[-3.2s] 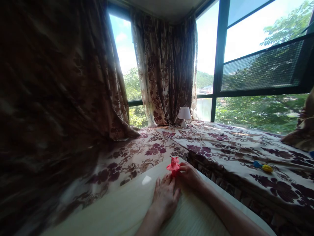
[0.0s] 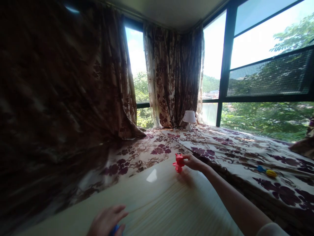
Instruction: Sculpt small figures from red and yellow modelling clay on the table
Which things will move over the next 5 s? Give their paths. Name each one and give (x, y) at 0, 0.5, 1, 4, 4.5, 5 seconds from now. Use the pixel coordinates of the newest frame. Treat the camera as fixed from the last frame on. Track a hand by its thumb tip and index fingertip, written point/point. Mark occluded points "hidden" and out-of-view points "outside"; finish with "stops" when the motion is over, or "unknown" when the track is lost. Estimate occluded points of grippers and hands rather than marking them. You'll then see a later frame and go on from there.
small blue toy piece: (114, 230) (114, 230) (114, 230) (114, 230) (121, 226) outside
right hand: (179, 161)/(179, 165) (179, 162)/(177, 160) (181, 163)/(177, 159) (186, 163)/(184, 156) (132, 218)/(132, 208) outside

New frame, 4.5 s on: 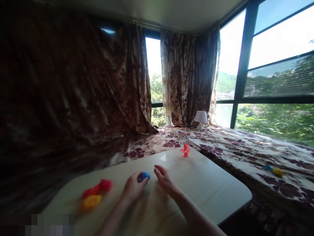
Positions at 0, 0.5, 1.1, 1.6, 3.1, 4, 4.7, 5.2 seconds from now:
small blue toy piece: (144, 177) (146, 187) (146, 193) (147, 197) (152, 193) (150, 195) stops
left hand: (148, 177)/(147, 174) (138, 192)/(139, 187) (146, 200)/(147, 191) (145, 199)/(147, 192) (142, 197)/(141, 190) stops
right hand: (152, 168)/(152, 166) (151, 179)/(145, 186) (147, 186)/(142, 189) (145, 192)/(142, 198) (151, 189)/(146, 192) (147, 190)/(147, 200) stops

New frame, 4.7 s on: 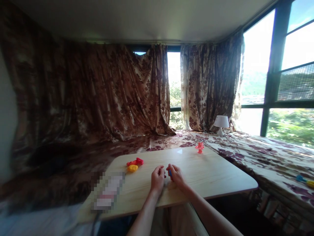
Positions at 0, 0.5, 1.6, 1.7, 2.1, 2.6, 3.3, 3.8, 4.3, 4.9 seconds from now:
left hand: (165, 168)/(165, 166) (164, 169)/(164, 166) (165, 168)/(165, 166) (165, 168)/(165, 166) (165, 168)/(165, 166) (166, 168)/(165, 166) (166, 168)/(165, 166) (167, 170)/(167, 166) (175, 177)/(173, 166) (168, 168)/(168, 165)
right hand: (169, 163)/(167, 170) (168, 164)/(167, 170) (169, 163)/(167, 170) (169, 163)/(167, 170) (169, 163)/(167, 170) (169, 163)/(167, 170) (169, 163)/(168, 170) (170, 162)/(170, 171) (174, 161)/(172, 166) (169, 166)/(167, 169)

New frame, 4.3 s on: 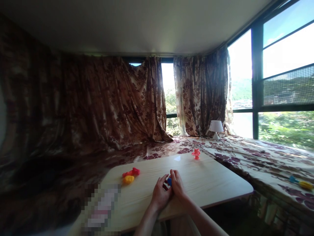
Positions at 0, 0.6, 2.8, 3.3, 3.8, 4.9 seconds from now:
small blue toy piece: (169, 182) (163, 177) hidden hidden (163, 175) (155, 178)
left hand: (172, 186)/(170, 174) (165, 176)/(165, 174) unknown
right hand: (170, 169)/(169, 174) (165, 174)/(164, 178) (198, 150)/(195, 145) (199, 150)/(197, 144) (176, 161)/(174, 159) (158, 173)/(156, 180)

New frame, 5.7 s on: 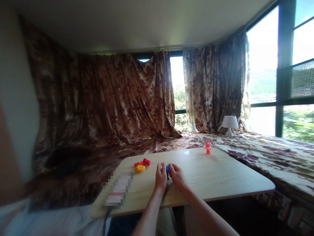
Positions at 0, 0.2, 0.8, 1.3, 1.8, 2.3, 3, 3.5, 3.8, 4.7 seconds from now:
smartphone: (118, 190) (118, 190) (118, 190) (118, 190) (118, 190) (118, 190) (118, 190) (118, 190) (118, 190) (111, 185)
left hand: (166, 163)/(167, 164) (169, 165)/(169, 166) (167, 163)/(168, 172) (166, 163)/(169, 166) (166, 164)/(168, 166) (167, 165)/(167, 164) (167, 166)/(165, 168) (160, 162)/(164, 163) (159, 166)/(156, 161) (118, 182)/(104, 169)
right hand: (169, 163)/(168, 169) (172, 161)/(169, 167) (170, 164)/(169, 170) (169, 165)/(167, 166) (169, 166)/(167, 168) (169, 165)/(168, 166) (169, 170)/(165, 168) (166, 173)/(164, 166) stops

